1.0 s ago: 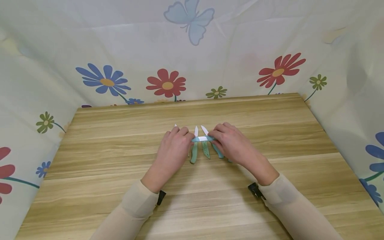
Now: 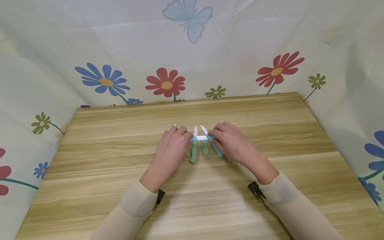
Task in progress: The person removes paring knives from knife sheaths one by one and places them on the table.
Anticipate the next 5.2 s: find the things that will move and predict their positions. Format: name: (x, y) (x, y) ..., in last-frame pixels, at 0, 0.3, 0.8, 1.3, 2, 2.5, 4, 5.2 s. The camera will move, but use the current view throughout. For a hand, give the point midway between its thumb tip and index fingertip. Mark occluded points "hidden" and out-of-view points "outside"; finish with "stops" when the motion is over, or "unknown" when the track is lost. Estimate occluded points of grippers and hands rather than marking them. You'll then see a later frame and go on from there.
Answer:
left hand: (188, 140) (188, 140) (187, 139) (186, 138) (185, 139) (184, 138) (183, 138) (180, 137)

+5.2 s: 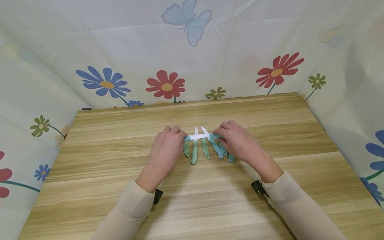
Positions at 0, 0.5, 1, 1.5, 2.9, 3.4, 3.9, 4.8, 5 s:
blue-handled paring knife: (191, 138) (189, 136) (182, 134) (177, 130) (154, 134) (154, 137) (155, 139) stops
blue knife sheath: (215, 136) (217, 135) (214, 135) (207, 134) (169, 136) hidden hidden hidden hidden
left hand: (181, 139) (178, 137) (172, 136) (166, 136) (146, 141) (147, 144) (148, 147) stops
right hand: (212, 137) (213, 135) (210, 136) (200, 135) (166, 136) (162, 139) (160, 140) (159, 146) (159, 146)

